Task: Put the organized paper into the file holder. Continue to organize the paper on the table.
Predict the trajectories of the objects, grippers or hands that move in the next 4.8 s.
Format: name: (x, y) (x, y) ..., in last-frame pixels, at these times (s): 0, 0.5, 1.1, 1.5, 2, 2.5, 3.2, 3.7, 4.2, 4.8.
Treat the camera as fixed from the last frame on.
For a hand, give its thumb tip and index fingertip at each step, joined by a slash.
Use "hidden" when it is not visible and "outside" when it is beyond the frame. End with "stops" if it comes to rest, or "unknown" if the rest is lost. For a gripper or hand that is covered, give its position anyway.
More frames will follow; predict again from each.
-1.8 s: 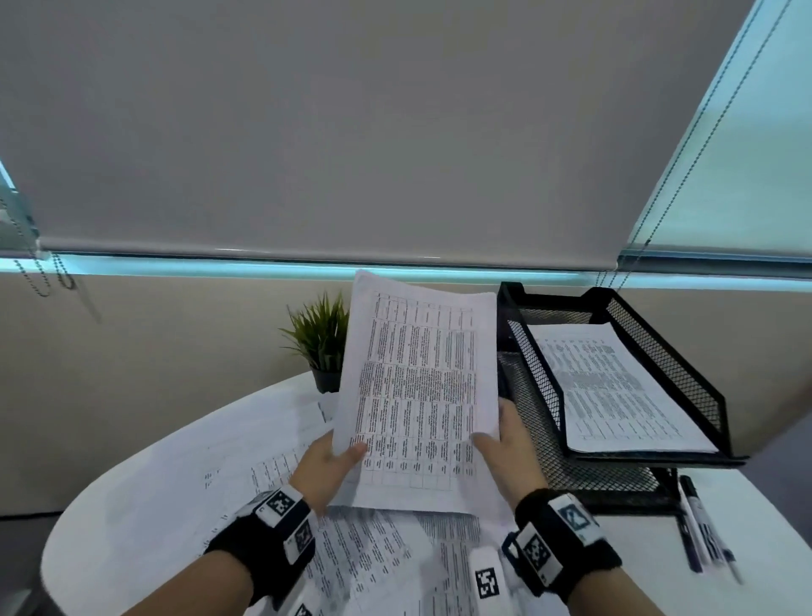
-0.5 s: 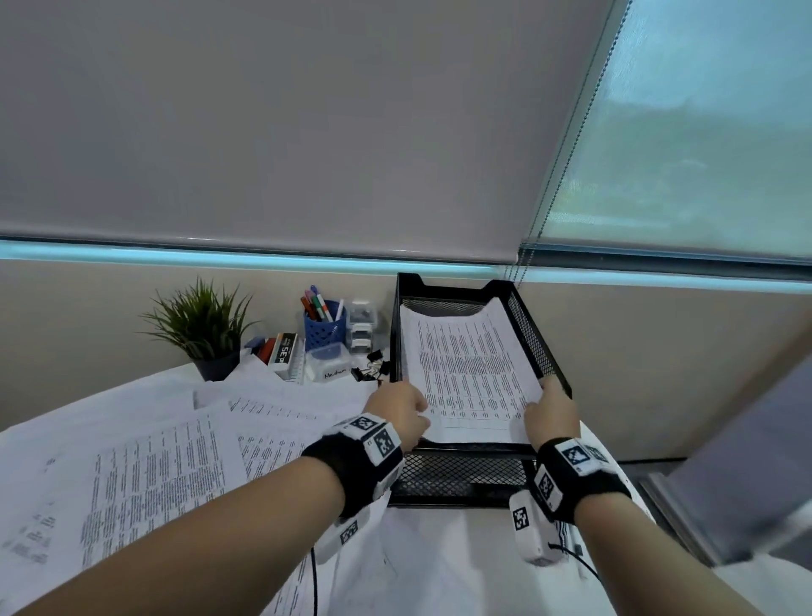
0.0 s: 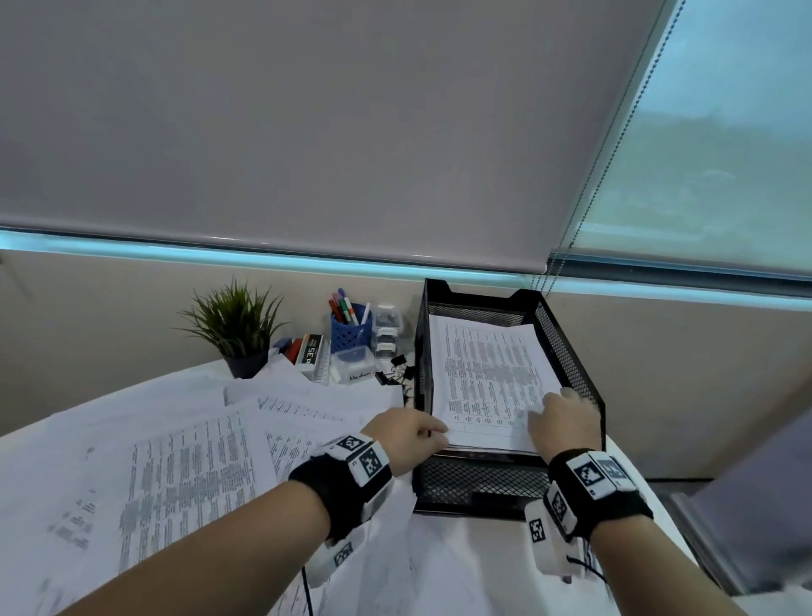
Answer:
stack of printed papers: (190, 489) (184, 489) (177, 493) (222, 506) (225, 503) (246, 503) (238, 493) (222, 508) (230, 512) (220, 518)
left hand: (446, 434)/(447, 423) (255, 487)/(253, 455) (179, 537)/(163, 474) (217, 551)/(219, 482) (207, 525)/(188, 473) (170, 490)/(151, 452) (124, 484)/(101, 512) (150, 481)/(133, 501) (152, 463)/(143, 491) (201, 473)/(215, 469)
right hand: (538, 407)/(546, 411) (366, 430)/(365, 437) (337, 518)/(341, 501) (314, 501)/(355, 489) (296, 527)/(364, 490) (322, 518)/(334, 510) (326, 512)/(343, 502) (328, 522)/(327, 520) (342, 500)/(342, 493) (273, 521)/(307, 494)

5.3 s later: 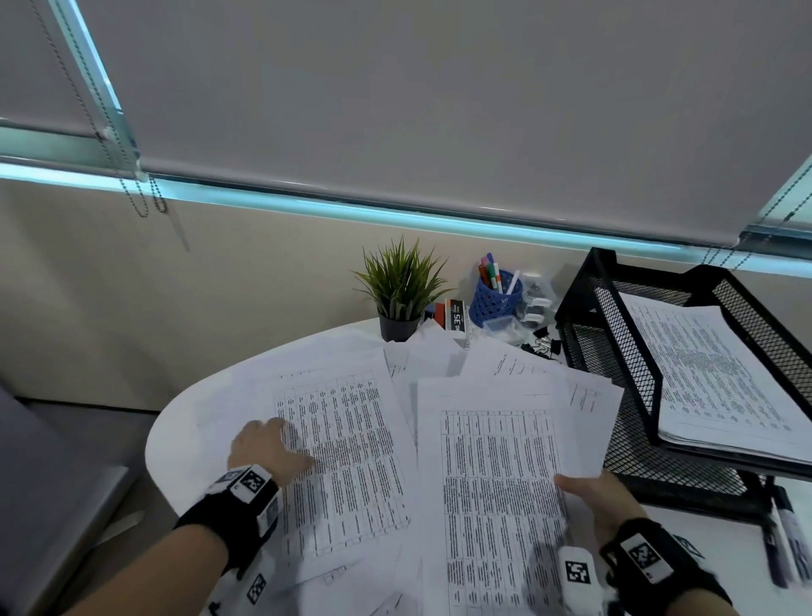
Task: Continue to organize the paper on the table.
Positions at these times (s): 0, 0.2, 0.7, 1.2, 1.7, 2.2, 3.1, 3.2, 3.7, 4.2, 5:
stack of printed papers: (505, 489) (495, 490) (460, 489) (431, 472) (421, 466) (428, 341) (428, 380) (429, 374) (436, 375) (378, 428) (339, 433)
left hand: (314, 459)/(286, 426) (306, 460)/(233, 429) (298, 453)/(276, 436) (378, 462)/(360, 460) (368, 471)/(361, 451) (383, 360)/(368, 325) (398, 371)/(385, 349) (402, 367)/(385, 342) (393, 382)/(390, 381) (338, 427)/(328, 425) (299, 444)/(287, 447)
right hand: (549, 480)/(551, 462) (543, 485)/(544, 466) (503, 479)/(506, 461) (489, 458)/(485, 449) (457, 462)/(465, 443) (489, 361)/(499, 343) (466, 384)/(478, 355) (472, 376)/(487, 349) (476, 376)/(479, 363) (506, 459)/(508, 435) (513, 479)/(545, 442)

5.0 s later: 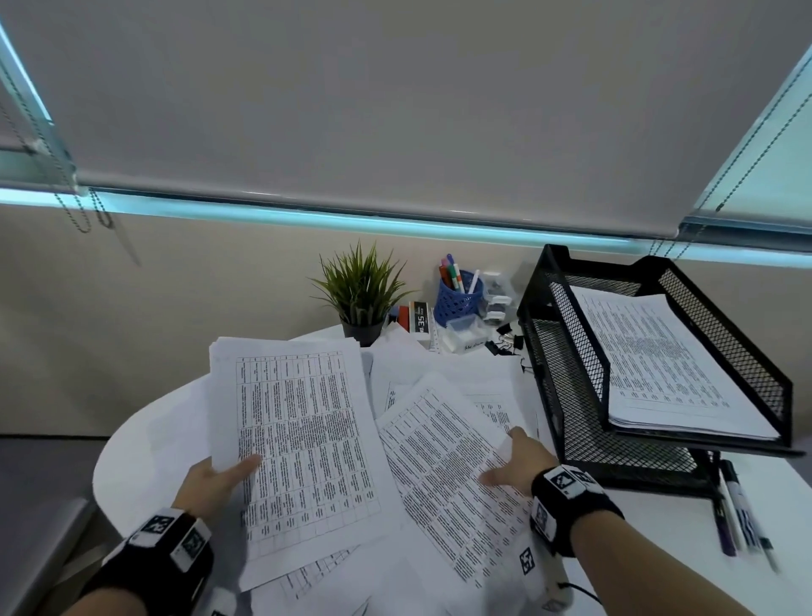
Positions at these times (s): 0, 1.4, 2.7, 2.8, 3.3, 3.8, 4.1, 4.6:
stack of printed papers: (302, 445) (385, 453) (318, 438) (322, 436) (345, 458) (407, 473) (420, 469) (485, 416)
printed paper sheet: (495, 409) (495, 409) (484, 343) (475, 344) (450, 383) hidden hidden hidden
stack of printed papers: hidden hidden hidden hidden hidden (268, 448) (268, 448) (307, 485)
left hand: (258, 459)/(248, 464) (330, 465)/(324, 446) (264, 455)/(259, 439) (270, 457)/(264, 438) (316, 450)/(305, 436) (349, 436)/(349, 433) (354, 453)/(355, 455) (249, 482)/(186, 478)
right hand: (478, 476)/(509, 437) (441, 444)/(443, 434) (542, 339)/(535, 339) (534, 338)/(531, 330) (508, 392)/(506, 381) (461, 467)/(458, 443) (477, 465)/(469, 443) (537, 433)/(537, 416)

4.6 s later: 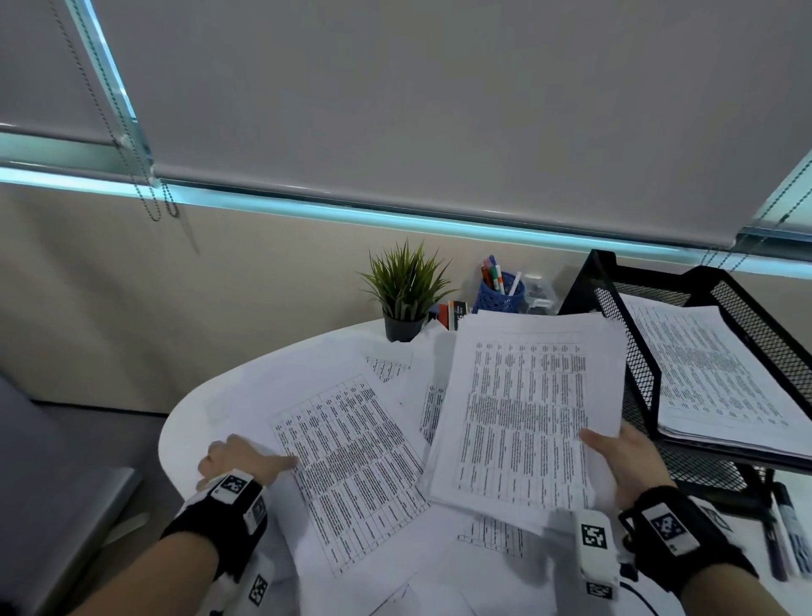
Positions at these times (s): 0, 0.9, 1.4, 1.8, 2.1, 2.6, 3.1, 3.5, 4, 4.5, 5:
stack of printed papers: (527, 417) (576, 352) (536, 360) (550, 370) (529, 384) (460, 401) (459, 388) (465, 397) (475, 388) (478, 385) (478, 377)
stack of printed papers: (353, 467) (362, 470) (398, 486) (421, 492) (430, 507) (442, 518) stops
left hand: (297, 461)/(239, 453) (328, 461)/(278, 443) (353, 461)/(305, 432) (355, 460)/(310, 422) (374, 422)/(344, 405) (408, 397)/(406, 373) (426, 364)/(417, 343) (434, 358)/(428, 337) (440, 348)/(432, 335) (442, 383)/(431, 363) (445, 393)/(433, 381)
right hand: (581, 437)/(580, 420) (633, 367)/(630, 351) (594, 374)/(596, 355) (606, 384)/(607, 362) (586, 399)/(584, 380) (515, 418)/(514, 390) (506, 383)/(507, 366) (532, 359)/(521, 351) (540, 363)/(536, 352) (511, 388)/(524, 369) (504, 400)/(521, 387)

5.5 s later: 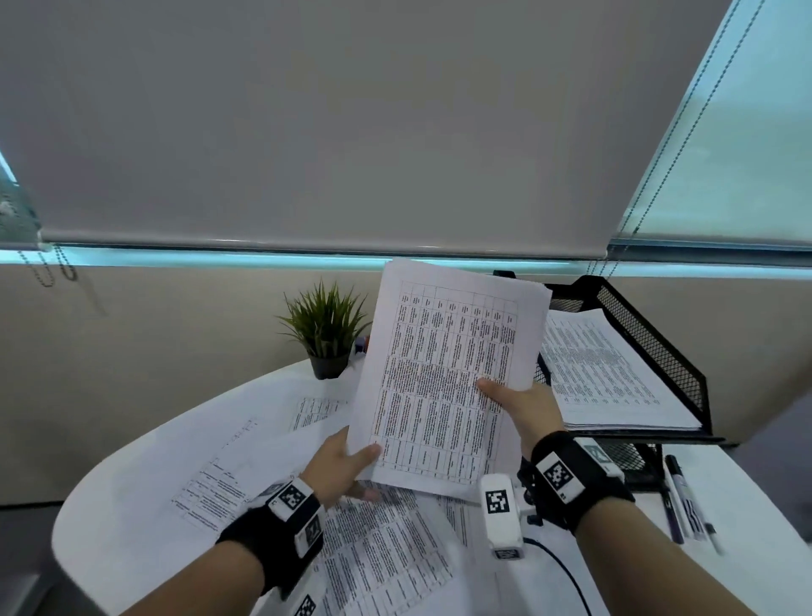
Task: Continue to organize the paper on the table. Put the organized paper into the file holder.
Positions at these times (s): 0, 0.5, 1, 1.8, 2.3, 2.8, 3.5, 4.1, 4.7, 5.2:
stack of printed papers: (447, 378) (512, 336) (610, 328) (591, 363) (598, 365) stops
stack of printed papers: (381, 552) (381, 552) (381, 552) (381, 552) (361, 523) (362, 532) (374, 524) (422, 517) (399, 518) (444, 501)
left hand: (384, 441)/(383, 424) (464, 391)/(465, 377) (577, 378)/(572, 357) (575, 403)/(567, 403) (408, 469)/(394, 458) (331, 531)/(315, 492) (344, 530)/(343, 493) (315, 511)/(266, 489) (332, 505)/(323, 496) (290, 505)/(257, 509)
right hand: (477, 380)/(490, 370) (592, 394)/(590, 355) (694, 378)/(675, 336) (655, 397)/(646, 392) (542, 413)/(533, 415) (450, 513)/(447, 496) (416, 520)/(416, 519) (470, 502)/(490, 507) (441, 520)/(436, 504) (493, 503)/(492, 505)

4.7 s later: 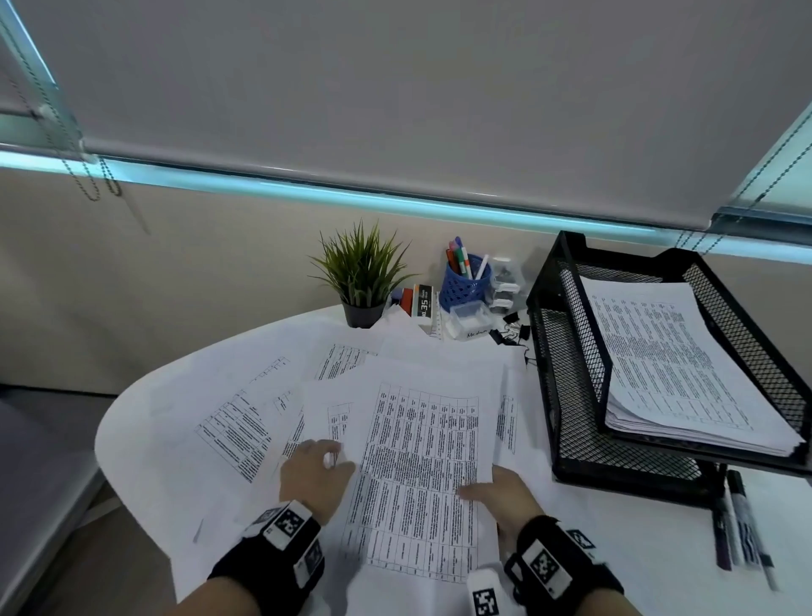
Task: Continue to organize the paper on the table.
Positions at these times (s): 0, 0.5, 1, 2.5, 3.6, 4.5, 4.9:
stack of printed papers: (416, 476) (466, 468) (436, 474) (439, 474) (362, 461) (396, 471) (412, 473)
left hand: (349, 460)/(342, 448) (309, 451)/(279, 447) (358, 455)/(336, 458) (315, 442)/(304, 448) (300, 466)/(282, 470) (343, 477)/(321, 486) (367, 500)/(340, 477)
right hand: (459, 495)/(457, 476) (518, 487)/(516, 489) (498, 503)/(496, 473) (505, 483)/(512, 467) (493, 473)/(518, 460) (492, 479)/(502, 436) (475, 442)/(492, 441)

